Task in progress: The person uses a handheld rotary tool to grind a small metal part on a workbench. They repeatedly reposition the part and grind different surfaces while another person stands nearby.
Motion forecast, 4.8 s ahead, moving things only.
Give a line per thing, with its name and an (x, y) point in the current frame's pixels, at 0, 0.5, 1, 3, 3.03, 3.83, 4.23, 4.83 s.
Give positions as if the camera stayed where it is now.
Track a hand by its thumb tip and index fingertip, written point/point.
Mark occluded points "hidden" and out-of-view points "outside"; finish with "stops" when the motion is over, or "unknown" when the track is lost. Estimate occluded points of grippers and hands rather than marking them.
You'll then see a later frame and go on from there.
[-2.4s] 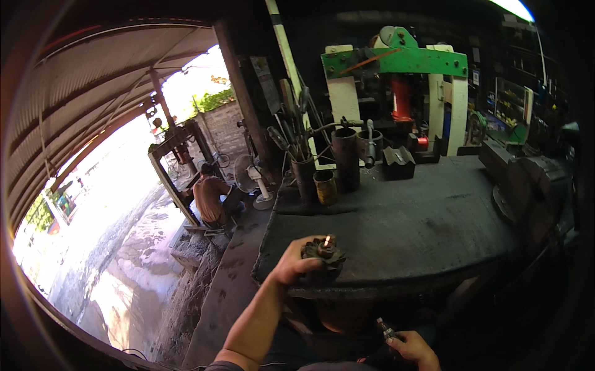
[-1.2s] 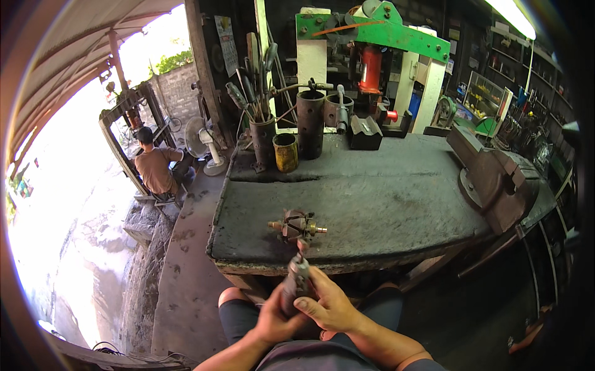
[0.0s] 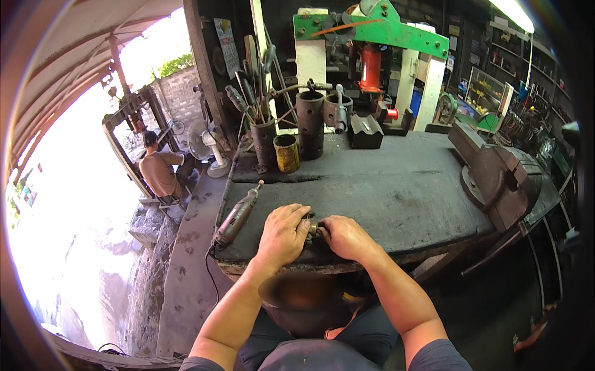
corded handheld rotary tool: (237, 216) (237, 216) (237, 216) (349, 294) (347, 295) (327, 281) (336, 274) (351, 266)
left hand: (308, 222)/(307, 208) (306, 248)/(302, 224) (298, 237)/(298, 214) (301, 249)/(302, 210) (300, 253)/(306, 214) (303, 257)/(307, 218) (298, 258)/(312, 220) (315, 230)/(320, 222)
right hand: (319, 230)/(321, 230) (364, 266)/(366, 264) (353, 317)/(353, 316) (357, 283)/(343, 284) (353, 284)/(340, 286) (324, 268)/(325, 265) (330, 270)/(334, 265) (342, 268)/(351, 266)

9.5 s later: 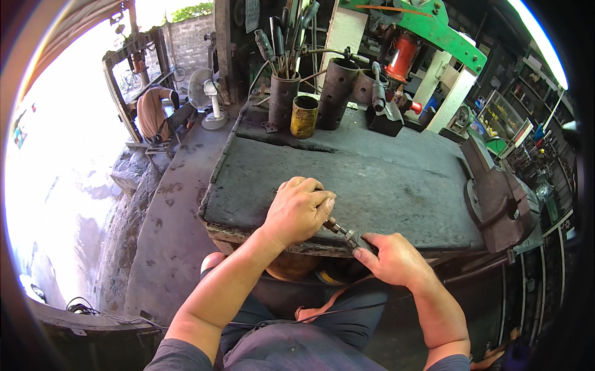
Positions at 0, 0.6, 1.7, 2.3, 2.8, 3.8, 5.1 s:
left hand: (330, 202)/(330, 197) (332, 201)/(331, 197) (333, 197)/(331, 197) (341, 189)/(326, 201) stops

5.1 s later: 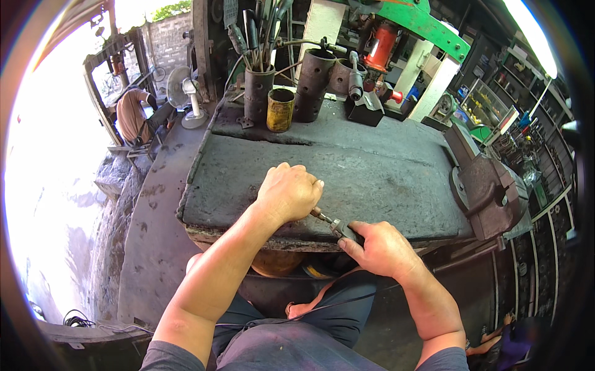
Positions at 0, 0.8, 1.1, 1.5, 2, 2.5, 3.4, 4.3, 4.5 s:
small metal rotor with shaft: (314, 211) (312, 213) (307, 216) (307, 215) (305, 216) (305, 216) (300, 214) (292, 202) (293, 212)
left hand: (319, 183)/(306, 193) (317, 185)/(306, 193) (314, 191)/(311, 190) (305, 195)/(307, 190) (302, 197)/(304, 191) (300, 198)/(303, 190) (299, 198)/(302, 191) (300, 220)/(303, 189) (301, 192)/(301, 190)

